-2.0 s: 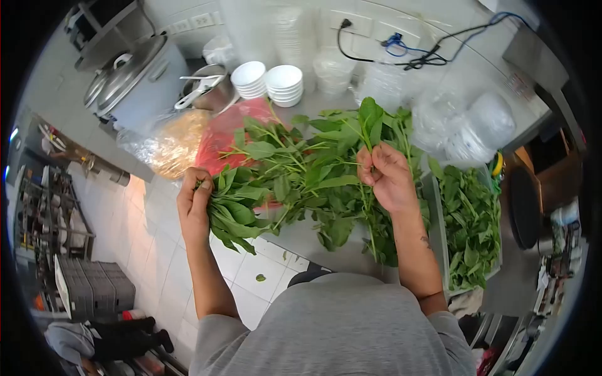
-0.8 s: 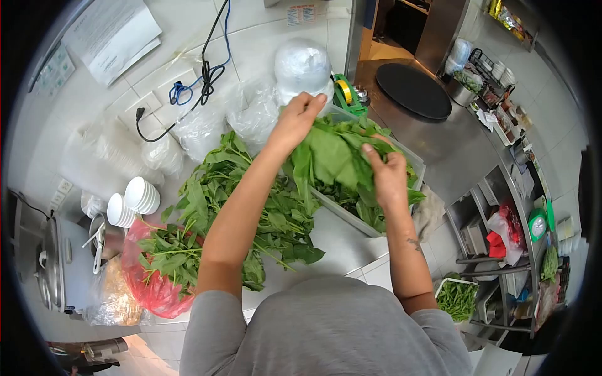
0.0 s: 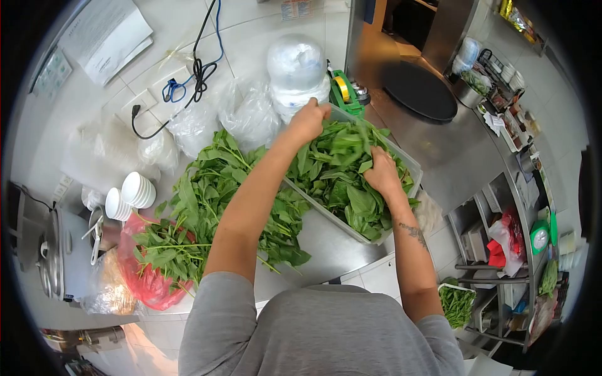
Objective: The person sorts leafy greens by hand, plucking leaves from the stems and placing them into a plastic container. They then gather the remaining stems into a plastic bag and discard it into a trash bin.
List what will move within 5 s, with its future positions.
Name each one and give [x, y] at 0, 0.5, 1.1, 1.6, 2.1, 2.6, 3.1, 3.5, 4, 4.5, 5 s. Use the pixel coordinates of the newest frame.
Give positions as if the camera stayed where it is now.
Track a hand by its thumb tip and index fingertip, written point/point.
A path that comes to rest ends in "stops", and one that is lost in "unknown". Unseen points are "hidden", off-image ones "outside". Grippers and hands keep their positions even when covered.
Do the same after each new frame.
bunch of plucked green leaves: hidden hidden hidden hidden hidden hidden hidden hidden [169, 255] [212, 272] [208, 282]
leafy green stalk: hidden hidden hidden [207, 214] [192, 202] [200, 225] [211, 225] [219, 237] [226, 216] [223, 215] [197, 251]
left hand: [317, 122]/[326, 115] [318, 130]/[324, 117] [263, 183]/[264, 176] [195, 245]/[192, 241] [180, 253]/[181, 249] [177, 245]/[170, 231] [196, 242]/[193, 235] [209, 238]/[203, 236] [157, 223]/[163, 224] [219, 228]/[215, 221] [198, 263]/[196, 261]
right hand: [365, 163]/[366, 149] [370, 163]/[371, 142] [338, 167]/[352, 130] [215, 222]/[220, 219] [207, 209]/[215, 206] [215, 221]/[220, 217] [225, 222]/[228, 218] [218, 244]/[224, 240] [238, 215]/[239, 222] [236, 212]/[237, 223] [205, 248]/[211, 255]

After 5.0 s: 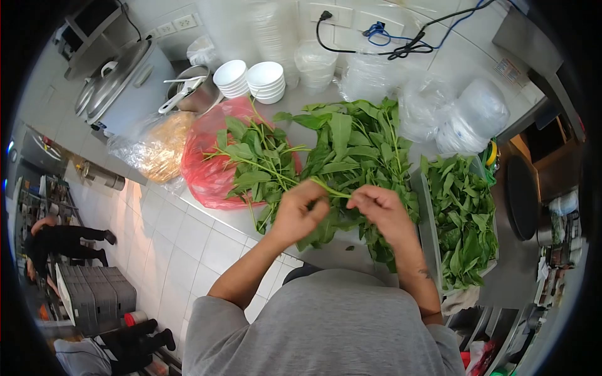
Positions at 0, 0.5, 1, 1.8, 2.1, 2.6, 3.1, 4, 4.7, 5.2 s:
bunch of plucked green leaves: [318, 228] [220, 213] [277, 238] [317, 240] [317, 228] [324, 242] [341, 243] [333, 236] [329, 238] [319, 225]
pile of leafy stalks: [362, 160] [362, 160] [362, 160] [362, 165] [373, 149] [368, 161] stops
leafy green stalk: [336, 193] [252, 113] hidden hidden hidden hidden hidden hidden hidden hidden
leafy green stalk: hidden hidden hidden hidden hidden [386, 202] [410, 186] [375, 201] [372, 206] [365, 212]
left hand: [323, 203]/[323, 200] [206, 172]/[210, 173] [290, 199]/[288, 201] [324, 217]/[328, 209] [322, 204]/[321, 196] [351, 215]/[351, 201] [364, 222]/[365, 209] [340, 196]/[355, 181] [348, 209]/[360, 196] [327, 190]/[326, 186]
right hand: [353, 199]/[349, 208] [257, 131]/[255, 128] [298, 203]/[298, 204] [385, 209]/[394, 199] [406, 186]/[415, 178] [386, 198]/[391, 198] [406, 202]/[411, 193] [391, 213]/[393, 210] [384, 214]/[386, 207] [375, 217]/[381, 223]

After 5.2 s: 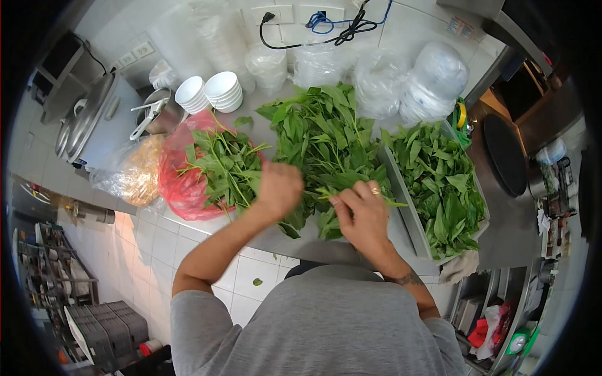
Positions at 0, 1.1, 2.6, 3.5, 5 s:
bunch of plucked green leaves: [290, 216] [300, 220] [270, 206] [254, 199] [292, 214]
leafy green stalk: [329, 195] [323, 183] hidden hidden hidden
leafy green stalk: hidden hidden hidden [338, 172] [319, 178]
left hand: [291, 182]/[289, 178] [309, 190]/[309, 183] [267, 174]/[267, 171] [253, 160]/[250, 160] [305, 179]/[313, 165]
right hand: [336, 196]/[344, 201] [330, 190]/[334, 188] [305, 166]/[304, 160] [342, 178]/[350, 170] [326, 178]/[333, 182]

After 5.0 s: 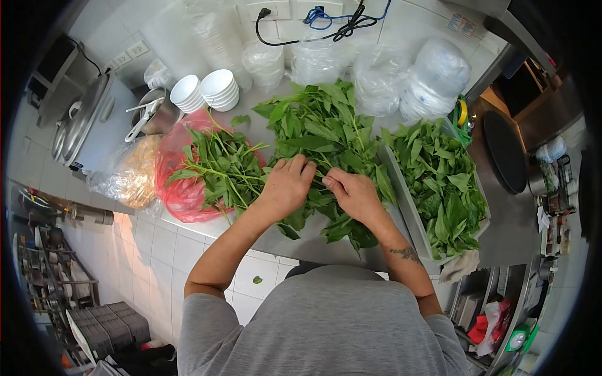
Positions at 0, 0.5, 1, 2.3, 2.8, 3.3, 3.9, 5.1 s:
bunch of plucked green leaves: [292, 216] [248, 186] [318, 232] [222, 196] [264, 201] [292, 212] [296, 224] [189, 217]
leafy green stalk: [319, 179] [349, 182] [338, 186] hidden hidden hidden hidden hidden
leafy green stalk: hidden hidden hidden [335, 173] [347, 155] [346, 180] [337, 189] [193, 126]
left hand: [304, 180]/[312, 166] [246, 143]/[247, 140] [332, 201]/[332, 193] [202, 157]/[201, 154] [259, 163]/[263, 157] [272, 179]/[286, 160] [302, 195]/[308, 185] [159, 190]/[164, 184]
right hand: [326, 179]/[333, 183] [362, 171]/[361, 182] [343, 179]/[345, 181] [351, 183]/[356, 180] [372, 177]/[372, 173] [375, 188]/[379, 178] [365, 190]/[366, 182] [210, 134]/[203, 113]

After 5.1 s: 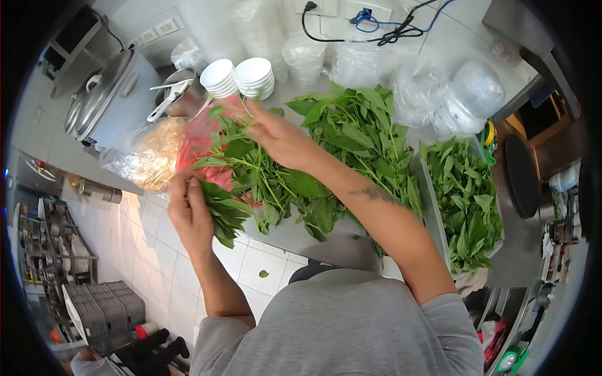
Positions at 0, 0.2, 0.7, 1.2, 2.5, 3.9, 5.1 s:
bunch of plucked green leaves: [224, 211] [256, 209] [342, 246] [327, 213] [342, 222] [358, 228] [255, 189]
leafy green stalk: hidden hidden [371, 169] [387, 164] [386, 207] [398, 198] [330, 158]
left hand: [193, 179]/[198, 173] [239, 175]/[237, 174] [362, 227]/[373, 208] [325, 178]/[332, 172] [362, 205]/[376, 195] [377, 201]/[382, 190] [225, 158]/[228, 152]
right hand: [254, 124]/[248, 101] [282, 119]/[272, 104] [383, 186]/[388, 183] [414, 197]/[415, 192] [389, 217]/[396, 197] [402, 198]/[403, 183] [304, 160]/[295, 128]

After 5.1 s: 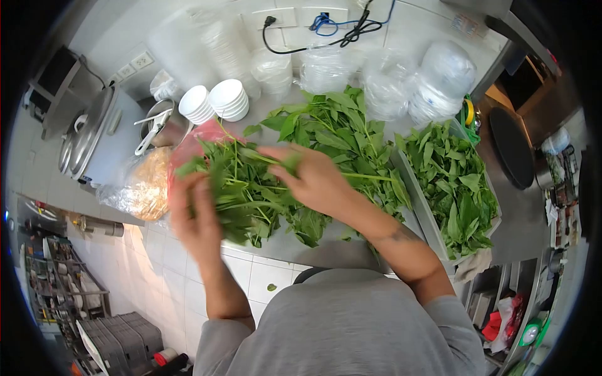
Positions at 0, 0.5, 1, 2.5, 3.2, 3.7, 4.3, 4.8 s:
bunch of plucked green leaves: [230, 207] [280, 220] [464, 185] [462, 185] hidden hidden hidden hidden
single broad green leaf: hidden hidden hidden hidden hidden hidden [484, 181] [496, 174]
left hand: [200, 182]/[202, 176] [274, 172]/[273, 168] [467, 140]/[464, 133] [449, 167]/[458, 145] [455, 193]/[456, 178] [475, 203]/[485, 183] [461, 212]/[471, 199] [378, 175]/[387, 171]
right hand: [273, 173]/[258, 145] [279, 186]/[278, 123] [492, 187]/[495, 175] [471, 207]/[497, 182] [461, 198]/[478, 176] [510, 183]/[502, 173] [481, 188]/[483, 176] [496, 175]/[497, 166]

